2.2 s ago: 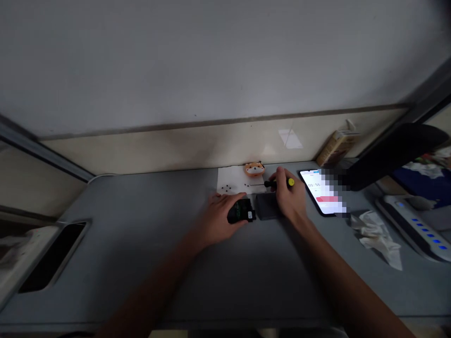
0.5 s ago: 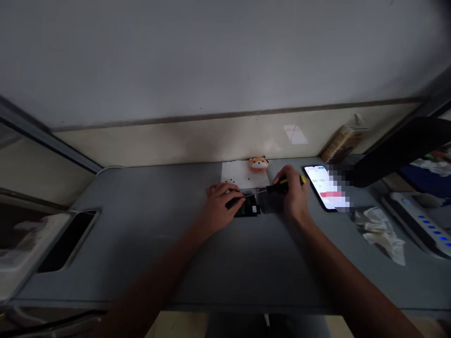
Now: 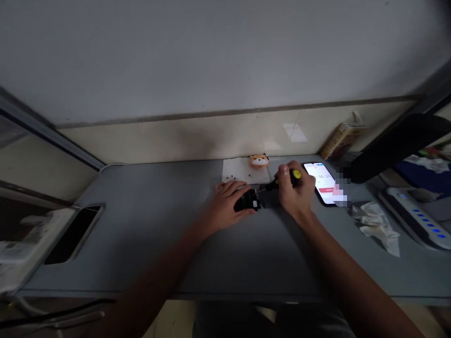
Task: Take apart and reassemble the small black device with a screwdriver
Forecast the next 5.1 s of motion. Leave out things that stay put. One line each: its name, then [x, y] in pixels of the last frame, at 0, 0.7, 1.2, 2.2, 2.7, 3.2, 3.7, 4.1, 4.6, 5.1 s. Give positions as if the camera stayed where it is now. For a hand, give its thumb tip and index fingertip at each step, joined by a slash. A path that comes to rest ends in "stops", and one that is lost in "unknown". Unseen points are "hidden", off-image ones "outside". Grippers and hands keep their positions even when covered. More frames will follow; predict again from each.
black and yellow screwdriver: [280, 181] [273, 184] [270, 182] [262, 170] [267, 170] [268, 172] stops
left hand: [253, 209]/[252, 190] [253, 210]/[252, 187] [252, 210]/[252, 189] [251, 209]/[248, 202] [249, 209]/[248, 201] [248, 209]/[248, 201] [247, 209]/[247, 200] [247, 207]/[247, 202] [249, 207]/[251, 200] [249, 207]/[250, 196]
right hand: [279, 162]/[279, 181] [267, 169]/[270, 184] [260, 167]/[270, 183] [274, 152]/[259, 165] [279, 148]/[259, 157] [280, 148]/[271, 167] [260, 161]/[265, 172] [268, 157]/[272, 168] [276, 155]/[274, 167] [270, 156]/[274, 167]

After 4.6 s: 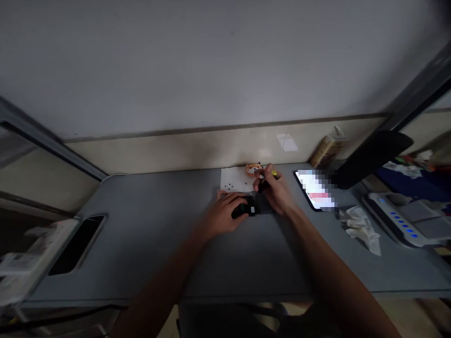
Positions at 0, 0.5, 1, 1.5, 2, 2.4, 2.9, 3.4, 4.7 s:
left hand: [246, 214]/[248, 206] [246, 213]/[247, 203] [247, 214]/[247, 207] [246, 213]/[247, 207] [245, 213]/[246, 207] [246, 214]/[247, 207] [245, 213]/[247, 207] [236, 201]/[241, 200] [231, 194]/[232, 194]
right hand: [267, 168]/[266, 177] [262, 168]/[266, 176] [264, 167]/[268, 177] [262, 169]/[267, 177] [266, 162]/[265, 175] [258, 168]/[265, 177] [265, 166]/[265, 180] [273, 159]/[267, 177] [267, 162]/[259, 181]

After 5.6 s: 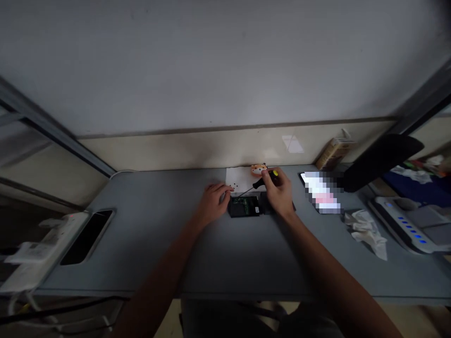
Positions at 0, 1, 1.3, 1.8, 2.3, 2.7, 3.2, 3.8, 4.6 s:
black and yellow screwdriver: [262, 181] [256, 184] [248, 177] [253, 179] stops
left hand: [228, 192]/[234, 193] [231, 197]/[237, 200] stops
right hand: [263, 169]/[262, 174] [252, 174]/[257, 181] [238, 168]/[242, 175] [247, 166]/[252, 174] [248, 165]/[252, 172] [244, 168]/[251, 175] [250, 166]/[256, 175] [255, 165]/[257, 173] [256, 166]/[255, 174]

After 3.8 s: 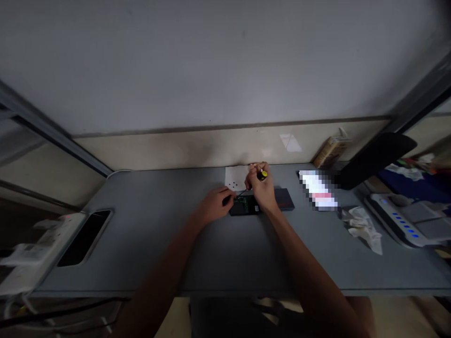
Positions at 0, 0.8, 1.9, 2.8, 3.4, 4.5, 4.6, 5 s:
black and yellow screwdriver: [255, 180] [253, 181] [275, 200] [280, 180] [259, 184] [274, 190] stops
small black device with circuit board: [245, 205] [244, 206] [248, 206] [253, 207] [254, 203] stops
dark gray device cover: [281, 199] [281, 199] [266, 205] hidden hidden hidden hidden hidden
left hand: [232, 197]/[237, 200] [231, 197]/[237, 199] [239, 219]/[244, 194] [248, 221]/[247, 201] [244, 208]/[242, 206] [234, 196]/[238, 197] [234, 197]/[239, 199] [236, 202]/[241, 206]
right hand: [255, 164]/[256, 172] [255, 165]/[255, 173] [271, 211]/[262, 198] [293, 165]/[277, 174] [264, 180]/[258, 184] [279, 175]/[272, 186] stops

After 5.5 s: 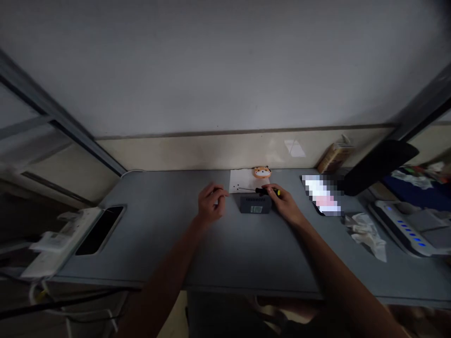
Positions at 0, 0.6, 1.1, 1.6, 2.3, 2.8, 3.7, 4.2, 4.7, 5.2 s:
black and yellow screwdriver: [264, 191] [263, 190] [287, 187] [291, 192] [292, 192] [291, 193] [262, 189] [268, 184] [276, 182] [280, 184]
left hand: [219, 191]/[227, 198] [249, 214]/[260, 213] [245, 202]/[254, 200] [252, 203]/[256, 201] [253, 203]/[257, 201] [253, 204]/[260, 200] [242, 205]/[251, 198] [240, 195]/[241, 196] [241, 198]/[243, 196] [245, 213]/[247, 196]
right hand: [265, 186]/[262, 190] [268, 185]/[261, 188] [292, 180]/[287, 185] [294, 184]/[293, 189] [296, 185]/[296, 189] [295, 185]/[295, 189] [264, 187]/[260, 187] [274, 178]/[265, 183] [284, 172]/[274, 180] [289, 173]/[280, 182]

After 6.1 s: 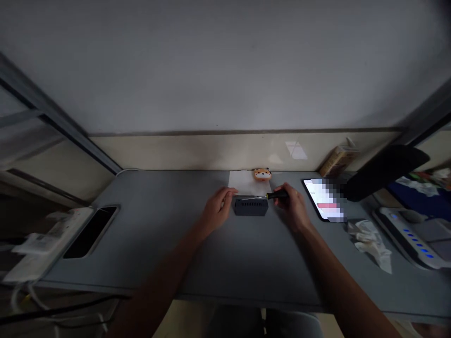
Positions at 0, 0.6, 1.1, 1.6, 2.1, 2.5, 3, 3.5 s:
black and yellow screwdriver: [275, 195] [272, 196] [286, 190] [277, 195] stops
right hand: [282, 180]/[274, 191] [279, 181]/[270, 192] [295, 175]/[285, 187] [286, 178]/[276, 191] [281, 181]/[273, 193] stops

